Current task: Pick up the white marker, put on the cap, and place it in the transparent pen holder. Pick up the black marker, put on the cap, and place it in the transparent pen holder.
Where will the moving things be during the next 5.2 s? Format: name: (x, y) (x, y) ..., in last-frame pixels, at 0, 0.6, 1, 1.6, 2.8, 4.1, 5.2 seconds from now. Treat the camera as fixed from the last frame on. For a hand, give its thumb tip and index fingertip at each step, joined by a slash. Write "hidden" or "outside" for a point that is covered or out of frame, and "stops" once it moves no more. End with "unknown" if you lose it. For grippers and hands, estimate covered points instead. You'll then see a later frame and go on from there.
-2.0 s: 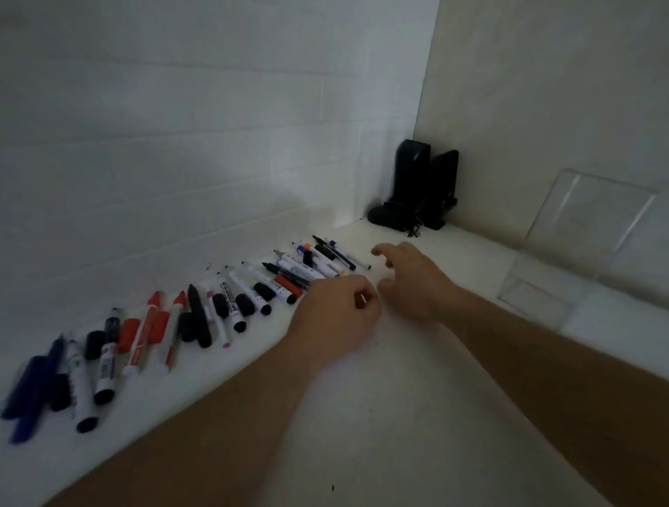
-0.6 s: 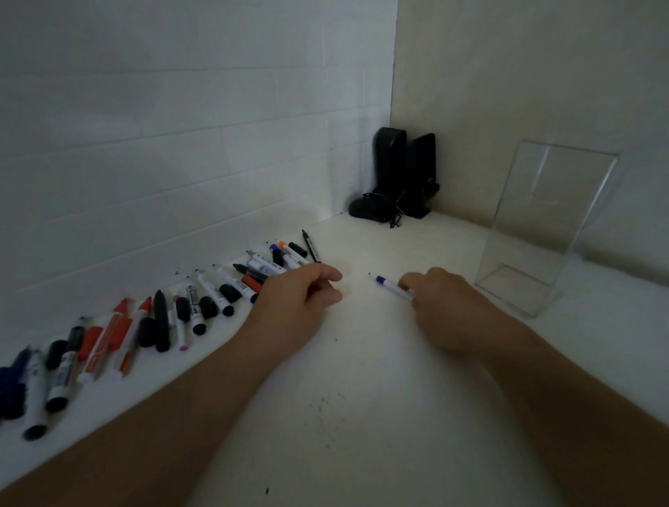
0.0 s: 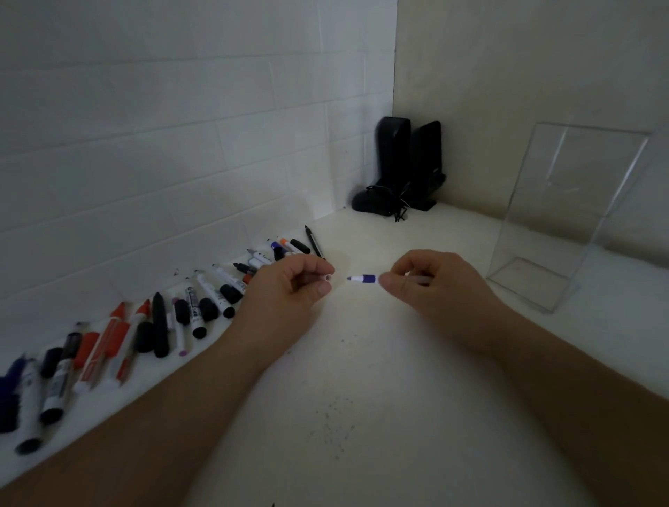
white marker with dark blue band: (389, 279) (390, 283) (388, 287) (380, 287) (564, 148) hidden (537, 253)
slim white cap: (322, 277) (337, 287) (348, 289) (340, 289) (542, 108) hidden (535, 216)
black marker: (315, 243) (315, 243) (315, 243) (315, 243) (315, 243) (315, 243) (372, 289)
slim black cap: (300, 246) (300, 246) (300, 246) (300, 246) (300, 246) (300, 246) (359, 287)
transparent pen holder lid: (592, 130) (592, 130) (592, 130) (592, 130) (617, 67) (645, 49) (645, 49)
left hand: (324, 282)/(333, 270) (341, 290)/(349, 278) (350, 286)/(353, 281) (356, 286)/(358, 285) (558, 115)/(563, 101) (380, 260)/(393, 257) (349, 296)/(363, 275)
right hand: (382, 272)/(393, 285) (379, 280)/(393, 288) (376, 285)/(389, 290) (367, 287)/(381, 295) outside/(632, 106) (459, 215)/(451, 191) (361, 294)/(364, 287)

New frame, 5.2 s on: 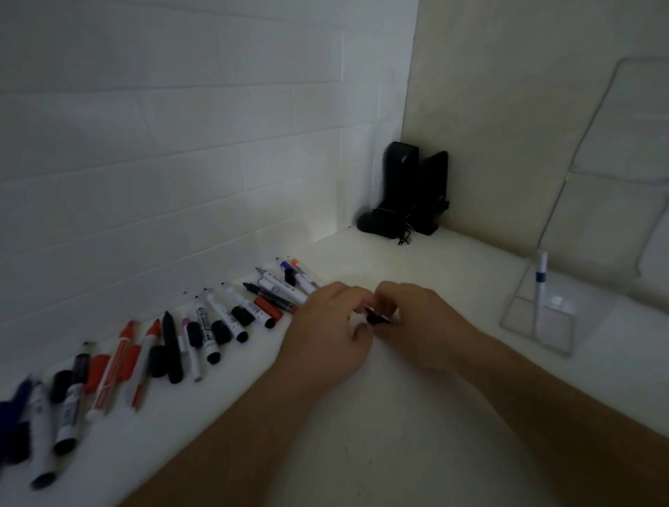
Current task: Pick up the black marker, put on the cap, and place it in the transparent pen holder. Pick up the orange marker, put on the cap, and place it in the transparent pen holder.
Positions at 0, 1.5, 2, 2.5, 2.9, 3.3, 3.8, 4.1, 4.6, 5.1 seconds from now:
black marker: (383, 318) (408, 300) (406, 308) (399, 314) (392, 313) (435, 297) (578, 249) (557, 310) stops
slim black cap: (372, 317) (360, 297) (358, 306) (370, 312) (359, 310) (421, 297) (583, 214) (553, 281) stops
left hand: (362, 325)/(376, 306) (358, 298)/(363, 280) (361, 307)/(372, 299) (364, 303)/(369, 308) (371, 313)/(372, 304) (401, 289)/(424, 273) (439, 368)/(470, 364) (430, 352)/(454, 353) (339, 337)/(318, 355) (340, 330)/(323, 344)
right hand: (372, 322)/(376, 316) (411, 297)/(405, 305) (407, 306)/(400, 306) (391, 312)/(384, 317) (389, 309)/(381, 313) (429, 304)/(421, 301) (584, 237)/(592, 211) (575, 257)/(547, 244) (350, 283)/(334, 260) (309, 280)/(303, 282)

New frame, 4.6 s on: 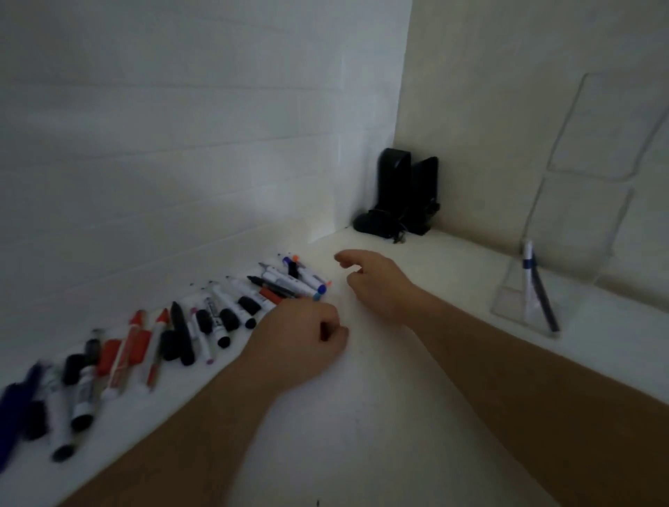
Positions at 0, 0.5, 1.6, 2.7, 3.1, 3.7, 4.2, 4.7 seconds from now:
white marker with orange band: (309, 271) (307, 263) (396, 305) (408, 287) (397, 311) (393, 311) (384, 314) (377, 315)
slim white cap: hidden hidden (391, 344) (347, 306) (345, 311) (351, 313) (355, 314) (365, 315)
left hand: (346, 322)/(327, 339) (347, 316)/(330, 330) (356, 336)/(363, 319) (340, 313)/(350, 307) (338, 316)/(348, 310) (347, 312)/(356, 308) (359, 311)/(349, 293) (374, 318)/(366, 313)
right hand: (354, 275)/(337, 254) (314, 274)/(307, 276) (398, 307)/(397, 289) (403, 287)/(397, 291) (386, 312)/(388, 314) (385, 310)/(386, 310) (373, 308)/(378, 311) (371, 311)/(368, 306)

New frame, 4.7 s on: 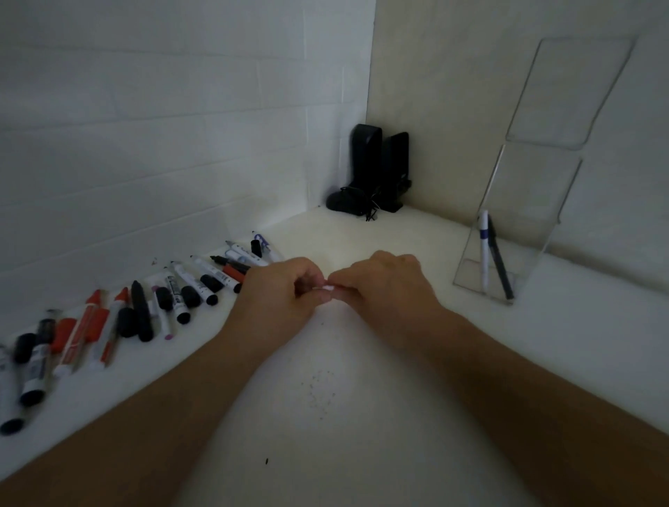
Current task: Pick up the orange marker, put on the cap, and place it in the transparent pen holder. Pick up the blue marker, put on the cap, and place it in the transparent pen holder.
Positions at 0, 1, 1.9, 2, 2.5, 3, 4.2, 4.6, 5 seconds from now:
white marker with orange band: (337, 287) (486, 245) hidden hidden hidden hidden hidden hidden hidden
blue and white marker: (267, 247) (267, 247) (309, 275) (314, 278) (341, 296) (343, 282) (352, 273) stops
short black cap: (256, 248) (256, 248) (261, 245) (269, 247) (328, 297) (321, 295) (284, 244) (284, 253) (303, 260)
left hand: (332, 289)/(324, 285) (349, 319)/(361, 310) (329, 304)/(299, 317) (330, 302)/(301, 315) (325, 305)/(316, 289) (333, 301)/(321, 279) (280, 242)/(287, 244) (282, 256)/(291, 242) (294, 268)/(302, 254)
right hand: (328, 282)/(328, 279) (514, 196)/(504, 169) (261, 247)/(257, 251) (270, 252)/(266, 253) (322, 310)/(318, 301) (324, 297)/(327, 286) (348, 269)/(349, 272) stops

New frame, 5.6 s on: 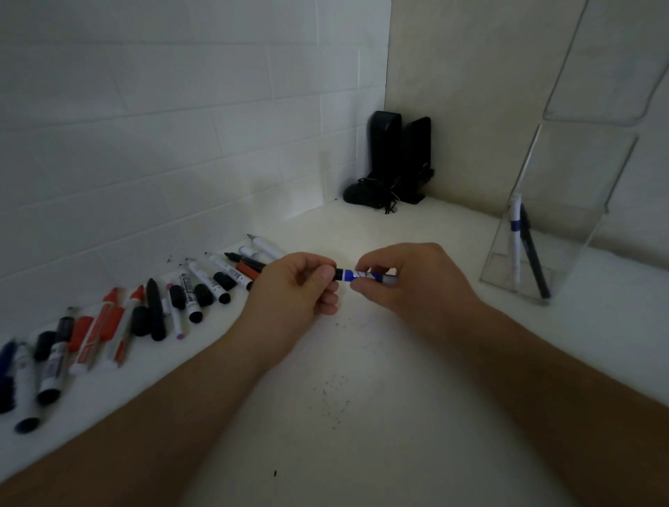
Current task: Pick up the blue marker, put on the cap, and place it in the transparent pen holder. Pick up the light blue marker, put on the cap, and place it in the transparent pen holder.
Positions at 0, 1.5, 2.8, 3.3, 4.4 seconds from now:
blue and white marker: (367, 276) (526, 244) stops
short black cap: (338, 275) (522, 197) stops
white marker with light blue end: (267, 248) (267, 248) (313, 258) (359, 286) (364, 283)
white cap with light blue top: (248, 252) (248, 252) hidden (339, 290) (332, 293)
left hand: (323, 271)/(335, 269) (357, 304)/(372, 294) (338, 288)/(315, 305) (341, 293)/(342, 281) (342, 289)/(339, 287)
right hand: (354, 276)/(357, 277) (529, 221)/(522, 176) (310, 273)/(306, 281) (344, 296)/(348, 277) (352, 274)/(376, 292)

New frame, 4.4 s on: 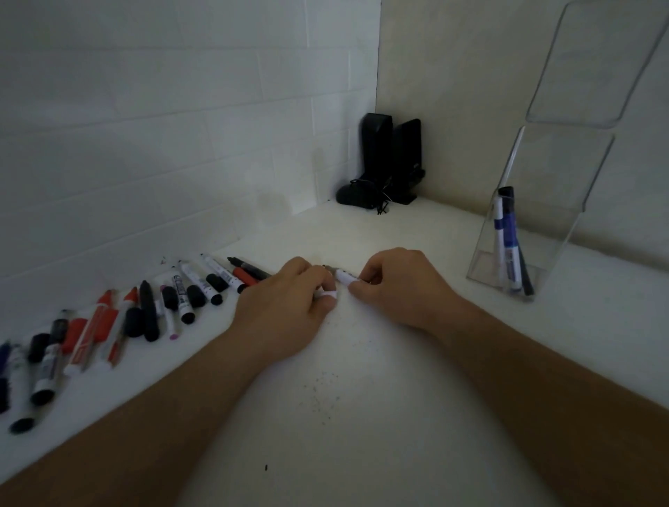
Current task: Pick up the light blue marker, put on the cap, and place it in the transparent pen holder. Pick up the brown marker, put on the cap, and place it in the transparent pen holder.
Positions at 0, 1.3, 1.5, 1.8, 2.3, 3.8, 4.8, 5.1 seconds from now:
white marker with light blue end: (353, 282) (346, 274) (342, 278) (337, 278) (555, 145) hidden (521, 234) (521, 234)
white cap with light blue top: (325, 293) (310, 274) (305, 276) (321, 277) (556, 101) hidden (506, 189) (506, 189)
dark marker with brown end: (250, 269) (250, 269) (250, 269) (250, 269) (250, 269) hidden (380, 275) (369, 263)
reddish brown cap: (245, 276) (245, 276) (245, 276) (245, 276) (245, 276) hidden (317, 285) (296, 272)
left hand: (334, 288)/(331, 287) (310, 274)/(319, 266) (306, 276)/(316, 269) (333, 280)/(322, 266) (368, 320)/(384, 293) (266, 253)/(272, 278) (318, 286)/(325, 272) (292, 279)/(309, 264)
right hand: (343, 274)/(367, 291) (347, 268)/(347, 269) (341, 275)/(338, 273) (327, 275)/(334, 283) (551, 129)/(552, 117) (267, 296)/(265, 275) (384, 278)/(374, 259) (364, 262)/(359, 260)

